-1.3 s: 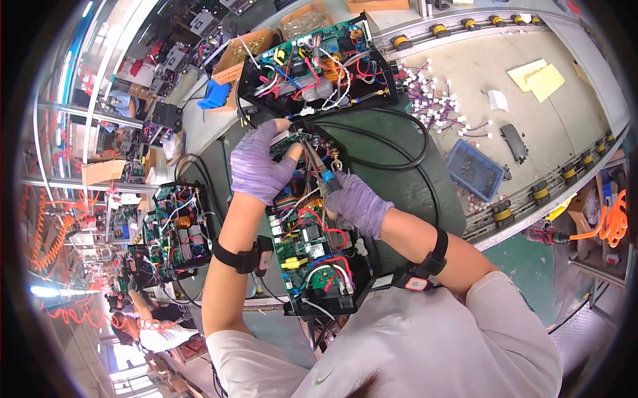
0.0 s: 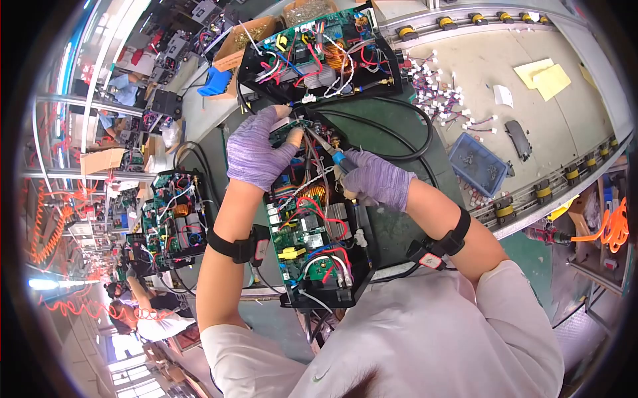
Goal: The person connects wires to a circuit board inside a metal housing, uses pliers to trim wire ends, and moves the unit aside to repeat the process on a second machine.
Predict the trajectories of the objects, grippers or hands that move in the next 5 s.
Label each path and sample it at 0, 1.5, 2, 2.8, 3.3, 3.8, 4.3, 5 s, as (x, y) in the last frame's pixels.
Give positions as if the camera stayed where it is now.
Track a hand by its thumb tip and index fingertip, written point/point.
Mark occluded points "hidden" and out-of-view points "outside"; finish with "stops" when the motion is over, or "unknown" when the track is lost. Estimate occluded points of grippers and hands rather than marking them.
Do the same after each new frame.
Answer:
blue-handled needle-nose pliers: (336, 155) (336, 157) (328, 165) (324, 166) (349, 159) (341, 163) stops
right hand: (337, 185)/(335, 176) (337, 187)/(338, 171) (325, 189)/(336, 167) (320, 194)/(336, 170) (340, 191)/(347, 170) (337, 193)/(345, 159) (332, 190)/(338, 165) (331, 190)/(333, 168)

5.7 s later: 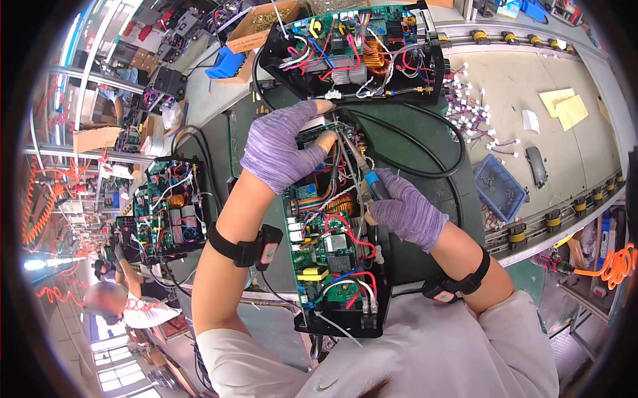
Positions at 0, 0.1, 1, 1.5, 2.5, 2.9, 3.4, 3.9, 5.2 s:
blue-handled needle-nose pliers: (369, 175) (369, 175) (365, 175) (367, 173) (372, 172) (367, 173) (367, 174) (369, 172) (382, 167)
right hand: (362, 206)/(365, 181) (362, 205)/(364, 181) (360, 207)/(355, 187) (361, 203)/(364, 184) (365, 203)/(376, 166) (360, 202)/(371, 168) (362, 203)/(372, 170) (366, 203)/(373, 177) (387, 196)/(402, 157)

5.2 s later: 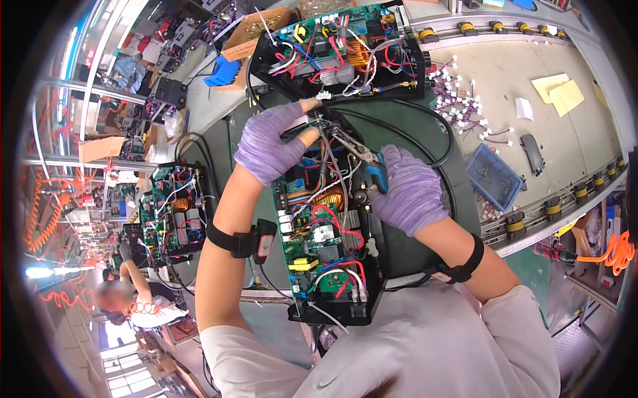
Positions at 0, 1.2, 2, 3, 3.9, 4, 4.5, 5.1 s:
blue-handled needle-nose pliers: (369, 160) (365, 159) (360, 156) (360, 158) (348, 171) stops
right hand: (375, 188)/(388, 149) (376, 179)/(385, 146) (378, 170)/(380, 145) (369, 183)/(378, 149) (361, 202)/(343, 192) (367, 197)/(334, 193) (354, 201)/(336, 192) (345, 197)/(337, 184)

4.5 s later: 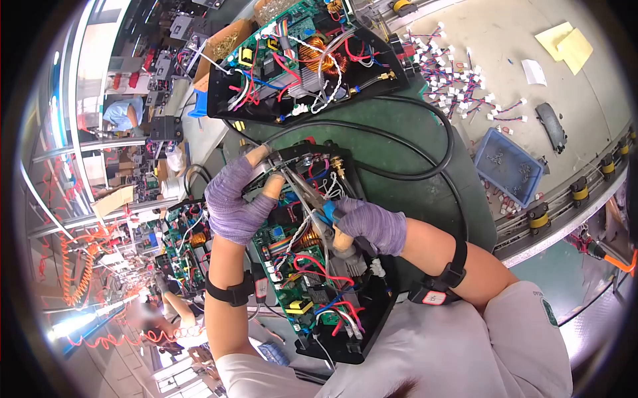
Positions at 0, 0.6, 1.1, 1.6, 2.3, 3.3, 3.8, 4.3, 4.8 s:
blue-handled needle-nose pliers: (325, 207) (329, 204) (334, 200) (335, 198) (334, 200) (327, 205) (331, 202) (338, 196) (330, 201)
right hand: (336, 243)/(318, 231) (331, 233)/(322, 217) (338, 225)/(338, 205) (341, 226)/(347, 202) (338, 229)/(344, 204) (324, 236)/(325, 226) (334, 234)/(337, 227) (335, 228)/(340, 197) (329, 232)/(337, 221)

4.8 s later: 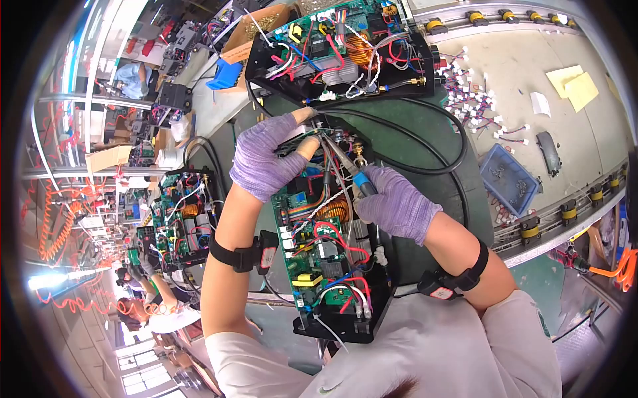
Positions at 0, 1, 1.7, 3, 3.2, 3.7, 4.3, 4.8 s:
blue-handled needle-nose pliers: (357, 176) (412, 175) (551, 148) (551, 158) stops
open black machine with circuit board: (330, 232) (330, 232) (336, 214) (282, 221) (285, 218) (305, 207) stops
dark green conveyor pallet: (379, 173) (379, 173) (379, 173) (379, 173) (379, 173) (346, 182) (346, 181) (394, 165)
left hand: (312, 144)/(306, 112) (280, 172)/(264, 120) (290, 287)/(307, 260) (209, 244)/(222, 237) (207, 211)/(225, 205) (258, 274)/(256, 266) (272, 268)/(259, 254) (302, 288)/(293, 275)
right hand: (353, 204)/(360, 196) (407, 209)/(400, 195) (551, 181)/(567, 148) (372, 194)/(382, 150) (374, 242)/(390, 202) (431, 291)/(422, 267) (415, 260)/(417, 247) (487, 245)/(491, 225)

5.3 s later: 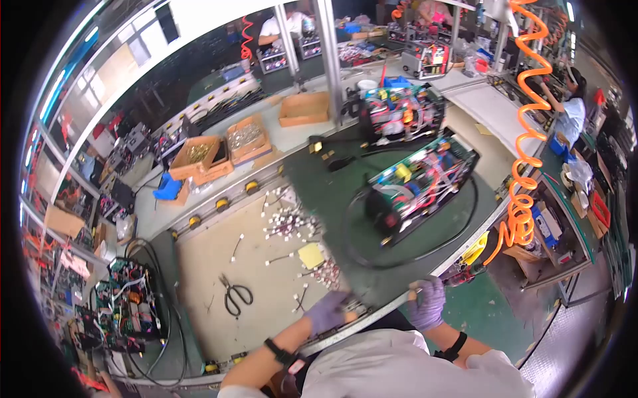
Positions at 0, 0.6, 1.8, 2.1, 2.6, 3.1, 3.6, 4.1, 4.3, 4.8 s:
open black machine with circuit board: (105, 310) (105, 310) (105, 310) (105, 310) (105, 310) (105, 310) (222, 266) (208, 265) (201, 268) (190, 274)
open black machine with circuit board: (135, 301) (135, 301) (135, 301) (135, 301) (135, 301) (135, 301) (301, 210) (304, 208) (303, 207) (298, 216)
dark green conveyor pallet: (389, 204) (458, 153) (455, 147) stops
dark green conveyor pallet: (152, 313) (152, 313) (148, 319) (148, 321) (176, 320) (252, 283) stops
left hand: (353, 315)/(349, 294) (303, 328)/(300, 309) (182, 329)/(182, 336) (197, 335)/(180, 331) (262, 304)/(239, 308) (326, 371)/(327, 342) (241, 331)/(205, 315) (199, 315)/(182, 300) (183, 304)/(169, 291) (215, 332)/(186, 328)
right hand: (411, 294)/(417, 274) (461, 195)/(466, 198) (357, 236)/(349, 230) (343, 244)/(336, 239) (337, 255)/(332, 253) (329, 267)/(326, 259) (348, 250)/(343, 229) (339, 252)/(345, 232) (337, 254)/(344, 233) (296, 289)/(303, 276)

